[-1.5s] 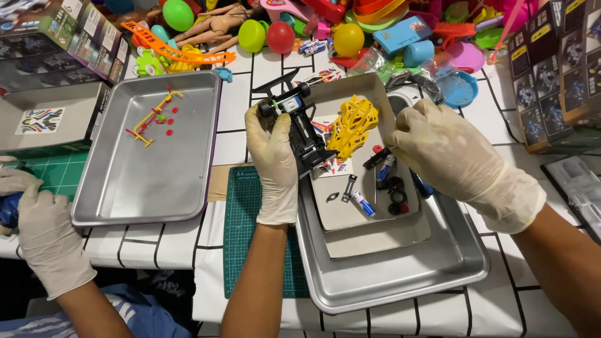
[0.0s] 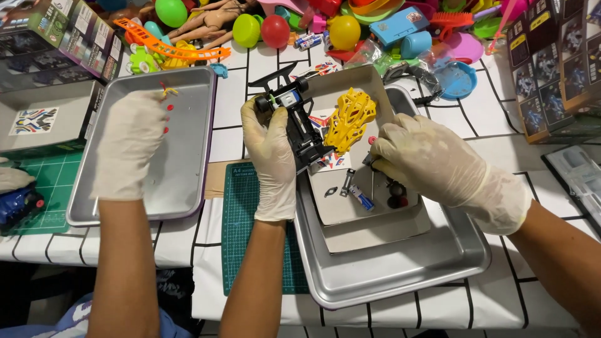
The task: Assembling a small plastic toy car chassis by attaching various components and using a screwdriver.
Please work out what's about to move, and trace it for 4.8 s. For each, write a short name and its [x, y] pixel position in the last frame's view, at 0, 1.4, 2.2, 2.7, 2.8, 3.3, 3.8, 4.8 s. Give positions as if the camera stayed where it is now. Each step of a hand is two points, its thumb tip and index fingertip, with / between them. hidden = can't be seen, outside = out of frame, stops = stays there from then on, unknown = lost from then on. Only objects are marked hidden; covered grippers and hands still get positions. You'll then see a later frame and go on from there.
black toy car chassis: [295, 117] [296, 116] [342, 106] [363, 152] [345, 138] [313, 122] [307, 123] [308, 132]
thin metal axle rod: [373, 180] [373, 180] [373, 180] [373, 180] [373, 180] [373, 180] [373, 180] [359, 168]
left hand: [280, 111]/[271, 100] [289, 107]/[273, 97] [315, 110]/[298, 89] [365, 148]/[369, 126] [349, 131]/[349, 108] [305, 111]/[301, 95] [297, 111]/[295, 99] [313, 111]/[307, 93]
right hand: [377, 159]/[387, 152] [387, 178]/[372, 176] [382, 116]/[388, 96] [391, 108]/[389, 88] [392, 101]/[392, 80] [373, 174]/[366, 164] [377, 172]/[379, 155] [391, 153]/[381, 152]

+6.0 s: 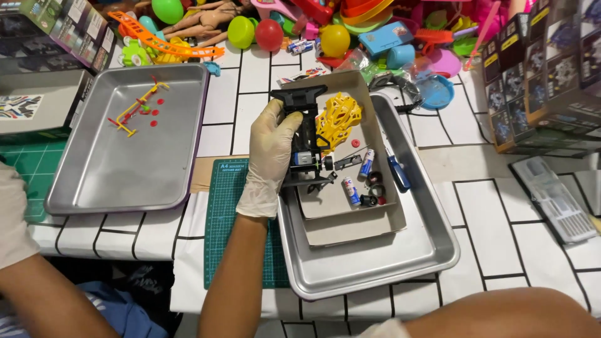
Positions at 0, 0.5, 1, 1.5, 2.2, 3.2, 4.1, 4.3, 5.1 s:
black toy car chassis: [305, 138] [312, 137] [311, 138] [309, 136] [309, 136] [308, 133] [346, 151] [349, 151] [359, 153]
left hand: [307, 117]/[303, 94] [314, 116]/[312, 93] [313, 117]/[311, 94] [308, 115]/[305, 92] [311, 114]/[309, 93] [302, 110]/[306, 103] [343, 150]/[351, 131] [345, 149]/[334, 122] [360, 141]/[353, 122]

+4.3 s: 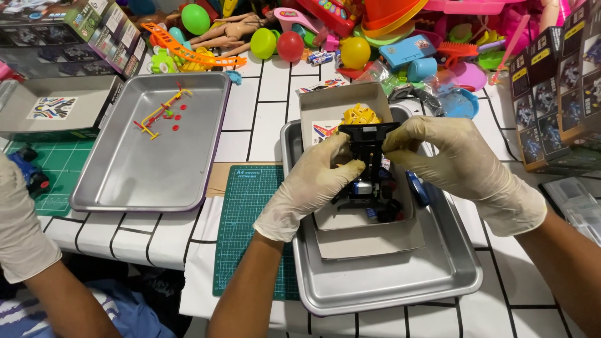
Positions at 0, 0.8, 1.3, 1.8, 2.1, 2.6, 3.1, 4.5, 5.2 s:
black toy car chassis: [366, 164] [376, 167] [375, 168] [376, 168] [373, 173] [368, 170] [368, 171] [334, 146] [336, 148]
left hand: [362, 162]/[352, 134] [377, 155]/[372, 136] [379, 153]/[375, 136] [379, 155]/[376, 140] [372, 147]/[369, 145] [361, 148]/[364, 146] [362, 147]/[364, 148] [318, 124]/[320, 131] [321, 125]/[323, 130]
right hand: [389, 156]/[388, 147] [377, 145]/[383, 152] [384, 140]/[389, 154] [383, 141]/[385, 152] [382, 147]/[382, 157] [379, 147]/[379, 144] [382, 146]/[378, 146] [396, 162]/[391, 158] [400, 167]/[397, 174]

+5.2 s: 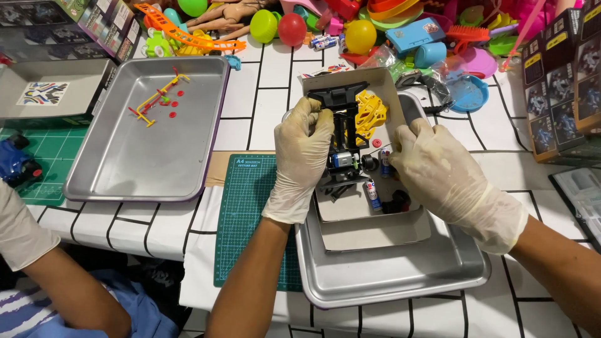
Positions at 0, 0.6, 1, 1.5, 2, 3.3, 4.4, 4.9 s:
black toy car chassis: [342, 137] [356, 148] [359, 147] [368, 154] [369, 155] [372, 156] stops
thin metal axle rod: [380, 149] [401, 127] [386, 121] [382, 127] [377, 129] [380, 136] stops
left hand: [326, 112]/[328, 118] [346, 121]/[348, 130] [348, 122]/[350, 128] [358, 130]/[358, 136] [358, 130]/[359, 134] [364, 133]/[365, 137] [365, 134]/[366, 134] [369, 137]/[364, 139]
right hand: [407, 156]/[404, 164] [406, 128]/[401, 121] [401, 128]/[393, 114] [394, 131]/[398, 124] [393, 134]/[390, 125] [389, 135]/[391, 126] [389, 135]/[389, 125] [389, 132]/[392, 133]

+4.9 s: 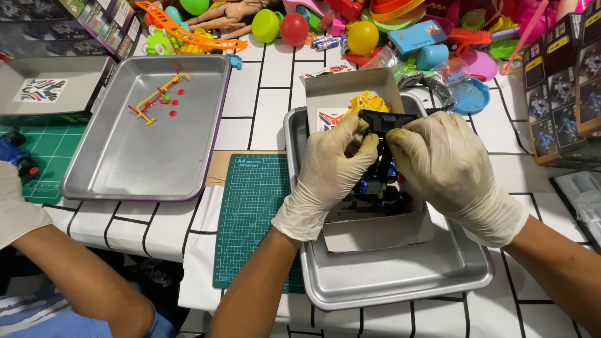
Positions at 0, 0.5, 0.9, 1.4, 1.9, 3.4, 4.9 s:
left hand: [372, 137]/[367, 140] [365, 131]/[365, 134] [367, 132]/[368, 135] [374, 139]/[378, 134] [378, 140]/[379, 138] [375, 135]/[372, 131] [381, 140]/[381, 130]
right hand: [393, 133]/[396, 134] [404, 130]/[407, 122] [398, 143]/[412, 79] [393, 146]/[400, 106] [393, 145]/[401, 114] [404, 143]/[399, 107] [400, 141]/[409, 114]

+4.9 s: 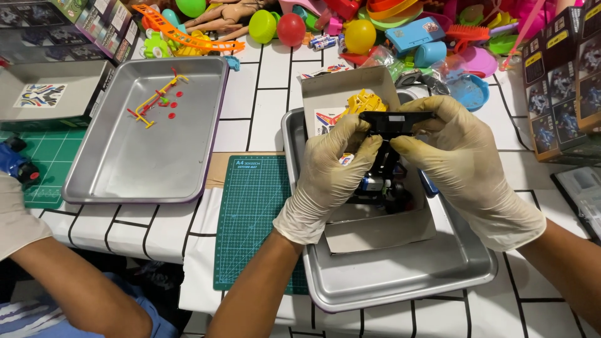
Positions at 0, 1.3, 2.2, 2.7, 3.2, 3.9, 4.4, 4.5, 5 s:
left hand: [377, 140]/[376, 130] [371, 134]/[370, 122] [372, 135]/[366, 133] [373, 137]/[373, 128] [375, 138]/[374, 129] [377, 138]/[374, 129] [374, 134]/[367, 126] [371, 134]/[367, 128] [369, 131]/[362, 125]
right hand: [396, 141]/[404, 114] [393, 128]/[398, 125] [395, 144]/[406, 94] [394, 141]/[409, 103] [394, 142]/[413, 111] [395, 143]/[409, 111] [396, 142]/[409, 102] [396, 140]/[419, 96] [393, 134]/[400, 127]

